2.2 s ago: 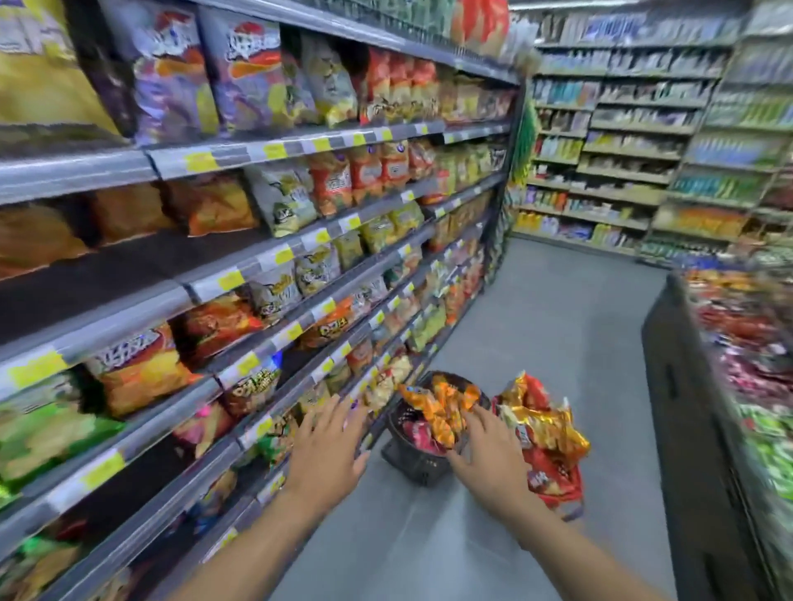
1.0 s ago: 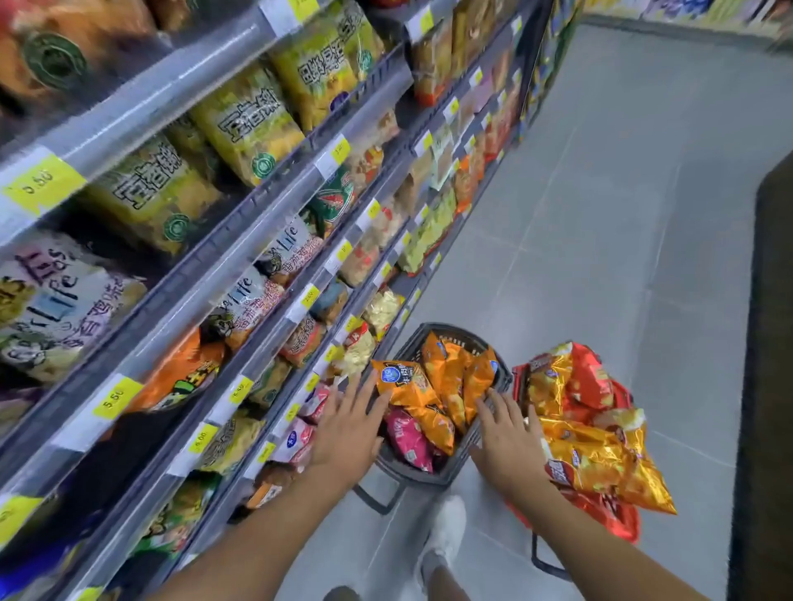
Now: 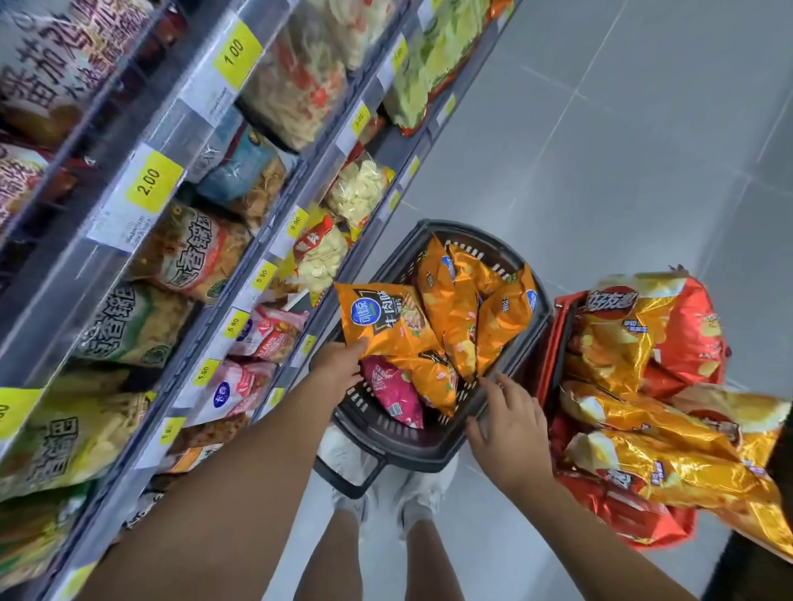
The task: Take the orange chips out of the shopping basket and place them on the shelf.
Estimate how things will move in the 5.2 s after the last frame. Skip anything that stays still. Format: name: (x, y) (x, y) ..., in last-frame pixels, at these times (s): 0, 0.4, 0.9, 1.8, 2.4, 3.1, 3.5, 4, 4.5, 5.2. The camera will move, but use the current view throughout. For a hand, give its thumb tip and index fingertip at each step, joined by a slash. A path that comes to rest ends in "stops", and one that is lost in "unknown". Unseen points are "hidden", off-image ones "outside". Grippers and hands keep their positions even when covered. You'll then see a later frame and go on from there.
orange beef-flavor chip bag: (385, 322) (359, 324) (389, 364) (339, 337) (345, 306) (373, 315) (396, 333) (378, 318) (383, 309) outside
orange beef-flavor chip bag: (437, 285) (437, 285) (437, 285) (436, 277) (408, 283) (436, 277) (463, 295) (466, 314) (515, 302) (391, 452)
left hand: (370, 338)/(362, 351) (331, 335)/(330, 337) (343, 320)/(358, 325) (343, 345)/(328, 329) (351, 310)/(334, 296) (372, 320)/(370, 301) (399, 341)/(392, 327) (380, 326)/(369, 308) (427, 317)/(361, 286) unknown
right hand: (470, 421)/(483, 383) (443, 394)/(471, 343) (418, 352)/(412, 351) (427, 302)/(427, 276) (411, 291)/(406, 266) (429, 309)/(442, 260) (439, 313)/(478, 263) (472, 322)/(485, 307) (517, 178)/(543, 142) unknown

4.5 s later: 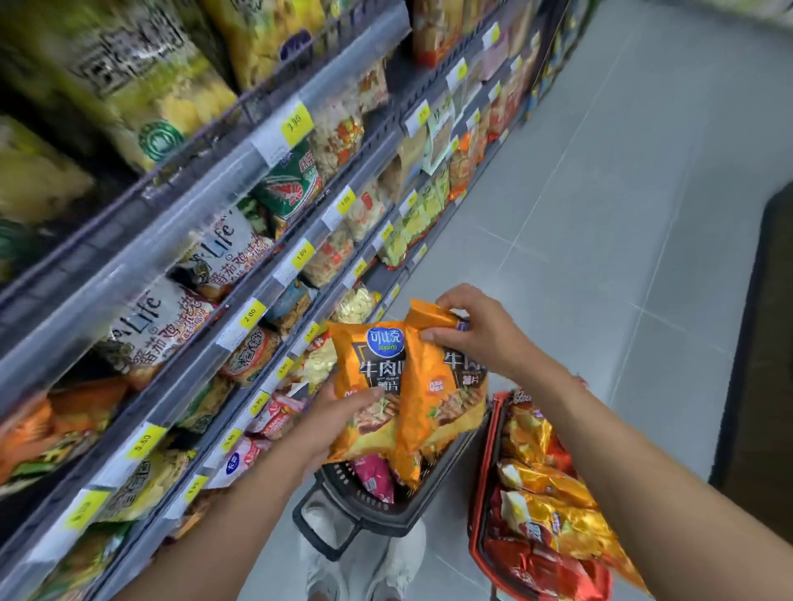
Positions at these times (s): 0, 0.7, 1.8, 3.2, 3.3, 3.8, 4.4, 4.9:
orange beef-flavor chip bag: (368, 388) (247, 516) hidden hidden hidden hidden hidden hidden
orange beef-flavor chip bag: (440, 387) (327, 531) hidden hidden hidden hidden hidden hidden
left hand: (388, 387)/(357, 374) (284, 546)/(293, 472) unknown
right hand: (419, 335)/(431, 321) (335, 417)/(287, 400) unknown

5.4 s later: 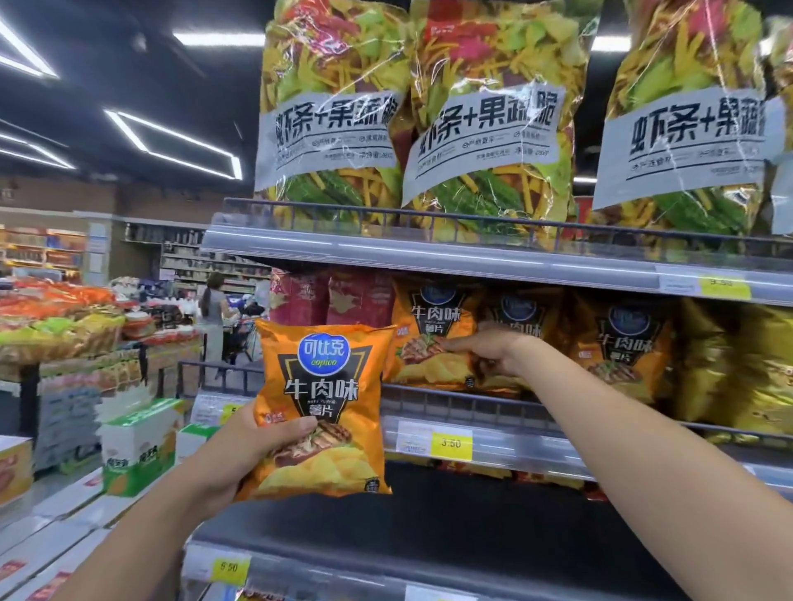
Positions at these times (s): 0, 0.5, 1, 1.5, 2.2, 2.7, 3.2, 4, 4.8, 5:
orange beef-flavor chip bag: (320, 409) (318, 405) (317, 406) (323, 408) (497, 386) (651, 385) (640, 352) (629, 359) (648, 356) (647, 355)
orange beef-flavor chip bag: (434, 335) (432, 329) (446, 332) (444, 331) (493, 318) stops
left hand: (329, 439)/(321, 400) (317, 440)/(316, 395) (318, 436)/(316, 396) (333, 438)/(323, 399) (504, 398)/(486, 377) (659, 380)/(630, 378) (612, 361)/(588, 345) (607, 349)/(564, 340) (614, 370)/(579, 379) (621, 383)/(576, 365)
right hand: (429, 341)/(454, 342) (444, 346)/(460, 341) (460, 346)/(474, 343) (454, 348)/(468, 335) (585, 356)/(578, 349) (686, 399)/(674, 408) (672, 344)/(679, 346) (673, 384)/(678, 371) (688, 394)/(689, 360) (694, 399)/(701, 370)

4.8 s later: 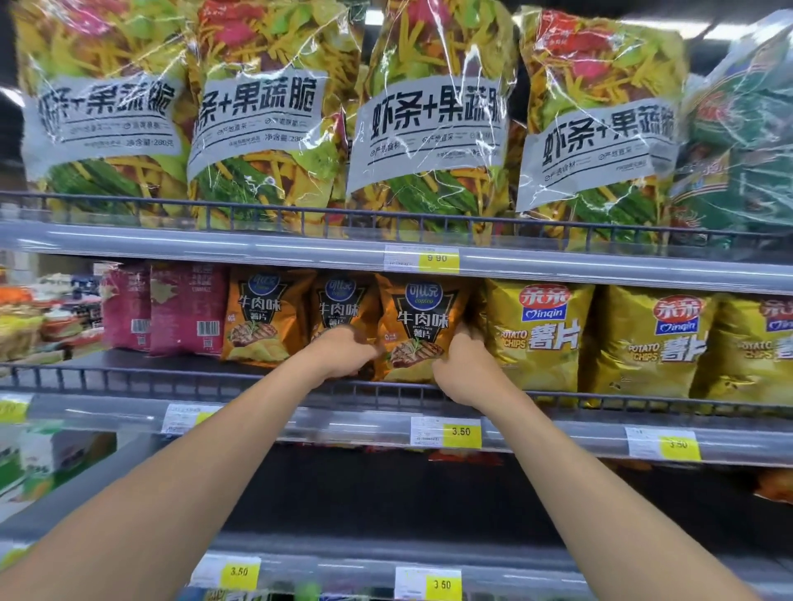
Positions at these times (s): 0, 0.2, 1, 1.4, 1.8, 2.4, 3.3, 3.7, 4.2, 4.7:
left hand: (385, 342)/(367, 353) (372, 354)/(352, 340) outside outside unknown
right hand: (440, 360)/(456, 329) (430, 364)/(452, 337) outside unknown

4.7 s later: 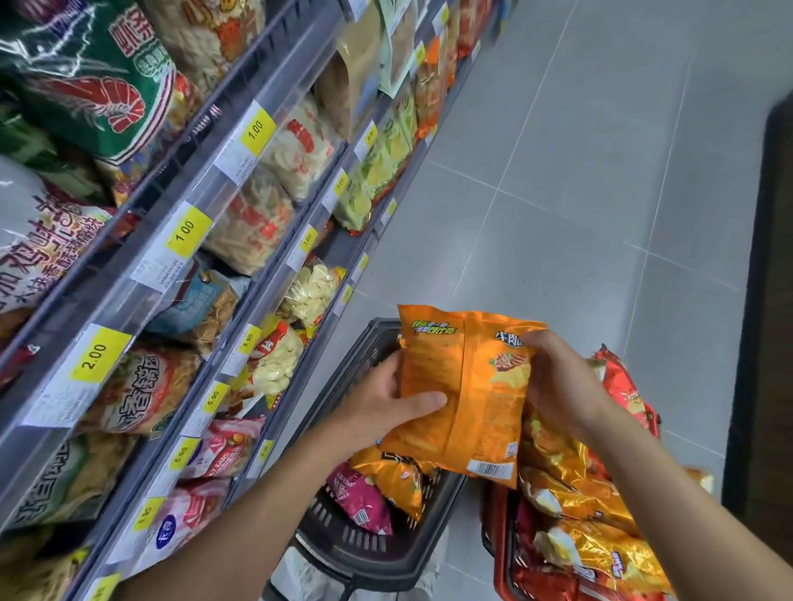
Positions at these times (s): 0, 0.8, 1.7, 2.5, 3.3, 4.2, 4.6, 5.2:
orange beef-flavor chip bag: (462, 390) (434, 387) (401, 420) (328, 438) (297, 449) (332, 392) (287, 464) outside
orange beef-flavor chip bag: (418, 417) (418, 417) (418, 417) (418, 417) (421, 413) (463, 359) (489, 406) outside
left hand: (448, 399)/(433, 353) (437, 377)/(419, 365) (415, 419)/(391, 400) (340, 435)/(314, 417) (310, 443)/(277, 425) (403, 397)/(343, 356) unknown
right hand: (514, 336)/(495, 337) (454, 406)/(446, 383) (428, 427)/(427, 407) (438, 438)/(437, 444) (405, 420)/(429, 412) (561, 368)/(504, 358) (641, 579)/(616, 311) unknown

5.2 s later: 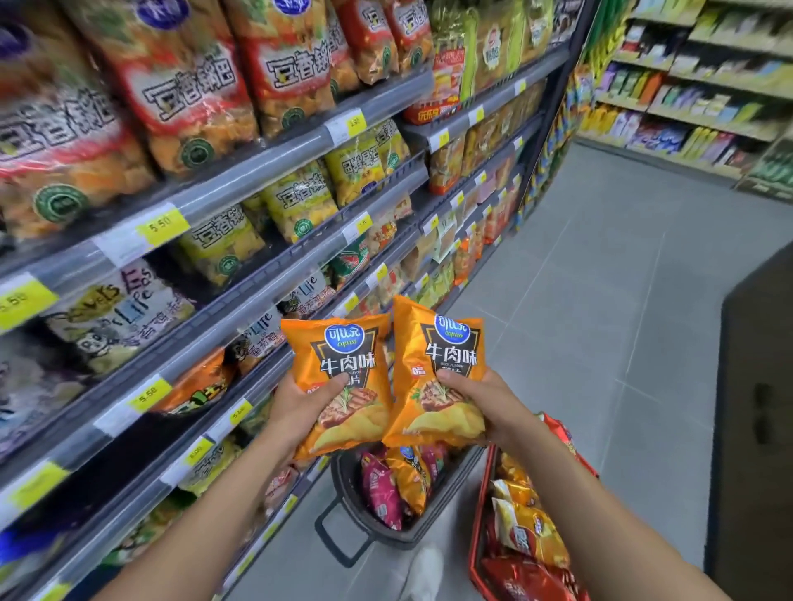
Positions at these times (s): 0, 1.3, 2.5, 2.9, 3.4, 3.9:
orange beef-flavor chip bag: (342, 384) outside hidden hidden hidden hidden
orange beef-flavor chip bag: (436, 375) outside hidden hidden hidden hidden
right hand: (433, 380)/(437, 369) outside/(278, 541) unknown

